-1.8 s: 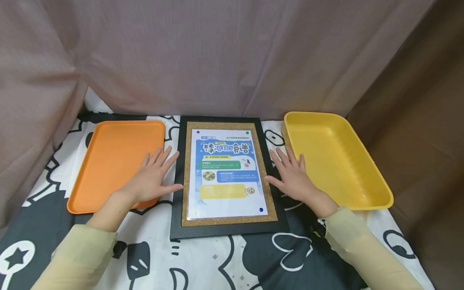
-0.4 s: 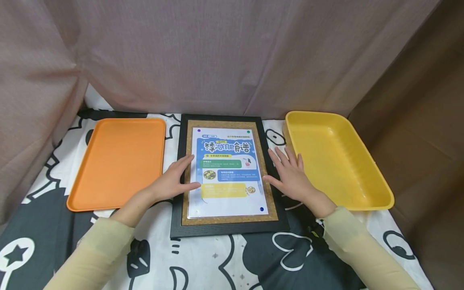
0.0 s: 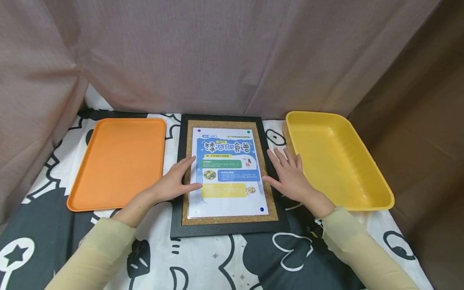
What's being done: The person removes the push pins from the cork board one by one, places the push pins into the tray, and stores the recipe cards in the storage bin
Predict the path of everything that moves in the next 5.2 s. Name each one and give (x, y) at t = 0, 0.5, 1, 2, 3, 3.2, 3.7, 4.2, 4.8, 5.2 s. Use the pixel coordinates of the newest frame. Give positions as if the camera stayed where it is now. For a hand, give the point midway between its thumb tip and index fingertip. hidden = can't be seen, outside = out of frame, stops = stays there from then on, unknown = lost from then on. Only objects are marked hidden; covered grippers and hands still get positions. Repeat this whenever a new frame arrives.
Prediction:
right hand: (273, 165) (271, 164) (269, 164) (263, 180) (270, 178) (270, 173) (274, 168) (269, 169) stops

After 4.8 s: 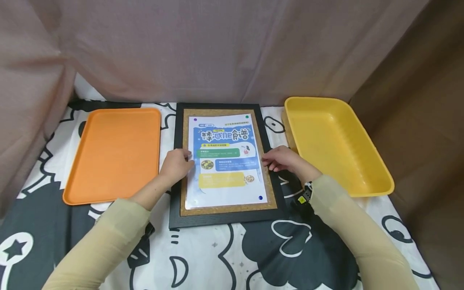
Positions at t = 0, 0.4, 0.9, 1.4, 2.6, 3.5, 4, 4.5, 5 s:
blue push pin: (260, 197) (260, 197) (260, 197) hidden (224, 156) (159, 135) (142, 143) stops
left hand: (201, 157) (215, 161) (258, 187) (268, 197) (232, 156) (166, 137) (149, 143) (150, 145) (151, 132)

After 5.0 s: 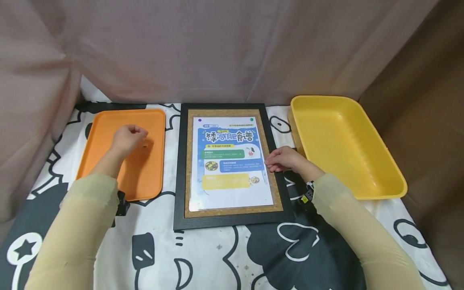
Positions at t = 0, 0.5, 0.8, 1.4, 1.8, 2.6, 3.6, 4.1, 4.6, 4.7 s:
purple push pin: (199, 119) (199, 119) (199, 119) (200, 119) (200, 120) (200, 120) (187, 119) (170, 121) (152, 131) (148, 134)
left hand: (155, 134) (189, 117) (203, 118) (205, 123) (205, 123) (205, 122) (196, 119) (177, 122) (160, 130) (157, 132)

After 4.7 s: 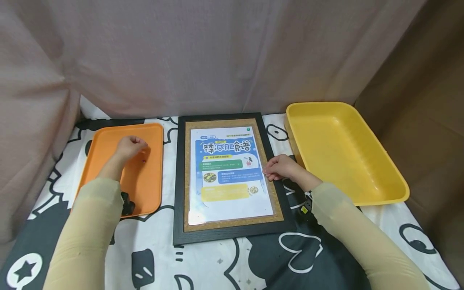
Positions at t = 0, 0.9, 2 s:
left hand: (155, 145) (152, 144) (230, 120)

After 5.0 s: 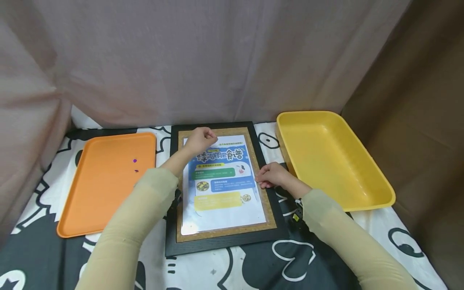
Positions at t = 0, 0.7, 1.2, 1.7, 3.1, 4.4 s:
green push pin: (216, 139) (189, 142) (164, 151) (142, 165) (130, 182) hidden
colorful recipe card: (220, 181) (220, 181) (220, 181) (220, 181) (220, 181) (231, 170)
left hand: (224, 139) (196, 142) (172, 151) (151, 164) (136, 180) (162, 179)
right hand: (264, 179) (264, 179) (264, 178) (264, 178) (264, 178) (271, 163)

